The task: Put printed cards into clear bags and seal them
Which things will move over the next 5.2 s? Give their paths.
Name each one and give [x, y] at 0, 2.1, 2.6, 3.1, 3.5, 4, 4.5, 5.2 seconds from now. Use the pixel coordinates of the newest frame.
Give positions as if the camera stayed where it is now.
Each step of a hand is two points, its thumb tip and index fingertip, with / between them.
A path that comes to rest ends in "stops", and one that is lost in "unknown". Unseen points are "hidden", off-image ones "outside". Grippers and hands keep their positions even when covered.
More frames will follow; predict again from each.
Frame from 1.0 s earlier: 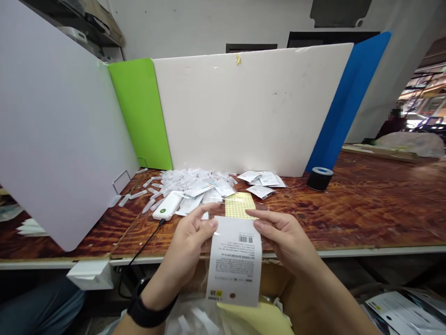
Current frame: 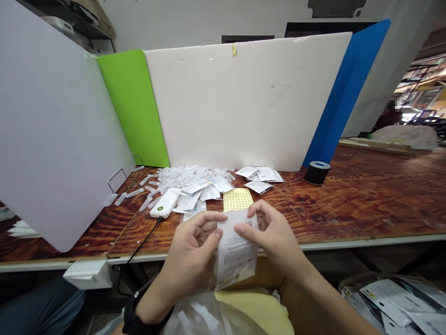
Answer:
printed card in clear bag: [236, 248] [247, 176] stops
printed card in clear bag: hidden hidden hidden [263, 235] [241, 243] [236, 240] [259, 239] [258, 242]

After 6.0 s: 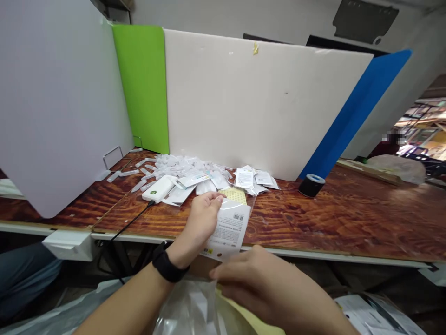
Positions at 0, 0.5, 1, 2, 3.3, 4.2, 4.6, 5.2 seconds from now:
printed card in clear bag: [229, 230] [236, 237] [248, 253] [243, 234] [234, 169] stops
printed card in clear bag: hidden hidden hidden hidden hidden [234, 228] [228, 227] [249, 231]
left hand: [227, 196]/[226, 200] [231, 197]/[231, 199] [234, 213]/[235, 216] [232, 221]/[240, 207] [198, 164]/[203, 167] [239, 184]/[239, 187] [232, 184]/[233, 189] [246, 218]/[261, 211]
right hand: [228, 275]/[229, 279] [253, 207]/[248, 200] [273, 224]/[266, 223] [248, 214]/[260, 210] [235, 204]/[237, 182] [247, 212]/[249, 199] [256, 206]/[253, 196] [263, 209]/[254, 210]

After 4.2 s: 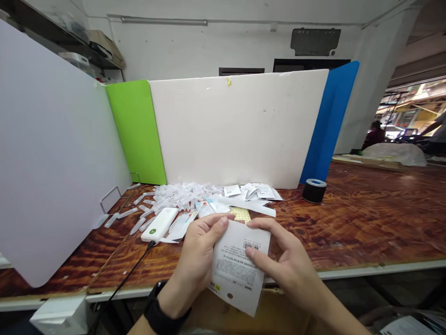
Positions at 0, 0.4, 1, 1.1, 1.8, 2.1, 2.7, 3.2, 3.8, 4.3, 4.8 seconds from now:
printed card in clear bag: [238, 265] [231, 264] [254, 265] [253, 266] [228, 252] [232, 262] [246, 284] [246, 270] [242, 274] [224, 282] [239, 187]
left hand: [232, 216]/[235, 217] [226, 217]/[230, 220] [248, 252]/[263, 240] [249, 254]/[262, 243] [223, 213]/[220, 219] [223, 216]/[222, 222] [221, 248]/[222, 255] [226, 250]/[228, 241] [221, 241]/[217, 231] [206, 252]/[209, 235] [171, 237]/[177, 230]
right hand: [248, 246]/[247, 230] [255, 237]/[250, 226] [262, 240]/[254, 243] [263, 239]/[255, 246] outside [252, 229]/[249, 223] [270, 251]/[261, 263] [264, 243]/[257, 239] [252, 239]/[247, 234] [242, 252]/[236, 253] [239, 224]/[236, 218]

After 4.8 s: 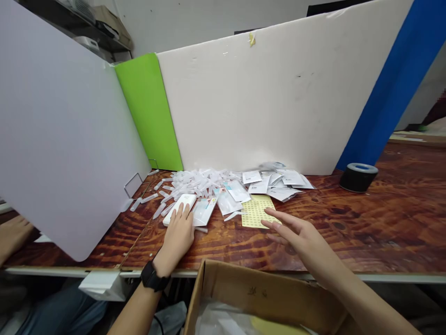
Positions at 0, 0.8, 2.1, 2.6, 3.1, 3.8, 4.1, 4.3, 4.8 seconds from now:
printed card in clear bag: [203, 211] [275, 243] [305, 283] [293, 304] [300, 286] [291, 283] [287, 285] [283, 291] [274, 293]
peel-off adhesive liner strip: hidden hidden hidden [309, 258] [301, 256] [293, 254] [291, 249] [292, 241] [306, 228]
left hand: [191, 223]/[196, 216] [229, 188]/[256, 202] [303, 274]/[319, 256] [295, 262]/[298, 251] [294, 268]/[306, 250] [285, 262]/[294, 245] [287, 260]/[290, 246] [288, 261]/[290, 256] [279, 247]/[275, 251]
right hand: [269, 217]/[262, 208] [285, 243]/[302, 207] [319, 260]/[305, 266] [325, 253]/[316, 254] [309, 255]/[292, 246] [302, 244]/[292, 251] [296, 240]/[291, 248] [297, 236]/[293, 246] [311, 221]/[307, 230]

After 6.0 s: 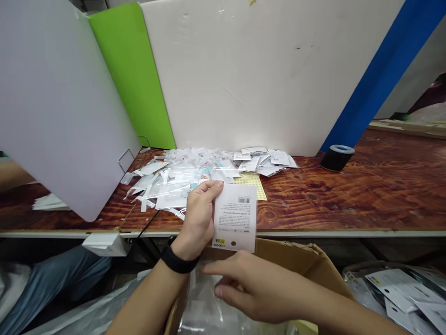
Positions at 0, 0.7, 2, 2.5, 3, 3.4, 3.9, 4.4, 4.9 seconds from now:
printed card in clear bag: [235, 218] [254, 237] [257, 234] [247, 227] [252, 226] [258, 245] [248, 242] stops
left hand: [226, 182]/[221, 185] [235, 193]/[235, 192] [234, 212]/[230, 201] [238, 199]/[233, 189] [247, 215]/[245, 193] [255, 230]/[259, 204] [252, 224]/[260, 206] [256, 217]/[257, 211] [246, 206]/[259, 214]
right hand: [219, 290]/[202, 286] [268, 198]/[253, 194] [257, 205]/[265, 202] [254, 204]/[260, 203] [247, 211]/[254, 194] [242, 219]/[240, 209] [248, 212]/[242, 219] [250, 205]/[243, 212] [247, 205]/[240, 208]

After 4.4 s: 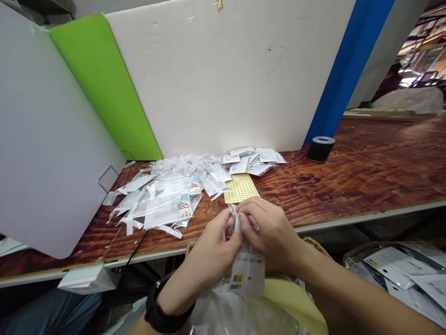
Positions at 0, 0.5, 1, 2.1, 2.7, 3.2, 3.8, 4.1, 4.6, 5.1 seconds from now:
printed card in clear bag: [247, 256] [246, 253] [245, 249] [252, 251] [241, 243] [243, 242] [245, 249] [249, 274] [246, 249] [246, 256]
left hand: [251, 226]/[252, 218] [240, 215]/[254, 221] [245, 218]/[259, 214] [257, 226]/[258, 226] [243, 219]/[243, 215] [247, 218]/[243, 212] [253, 233]/[251, 224] [262, 254]/[260, 238] [250, 230]/[247, 215] [248, 229]/[247, 216]
right hand: [244, 212]/[238, 221] [241, 213]/[234, 218] [245, 210]/[242, 219] [253, 192]/[258, 205] [250, 205]/[249, 206] [251, 208]/[247, 219] [262, 194]/[263, 203] [281, 175]/[279, 184] [254, 220]/[245, 203] [258, 206]/[240, 199]

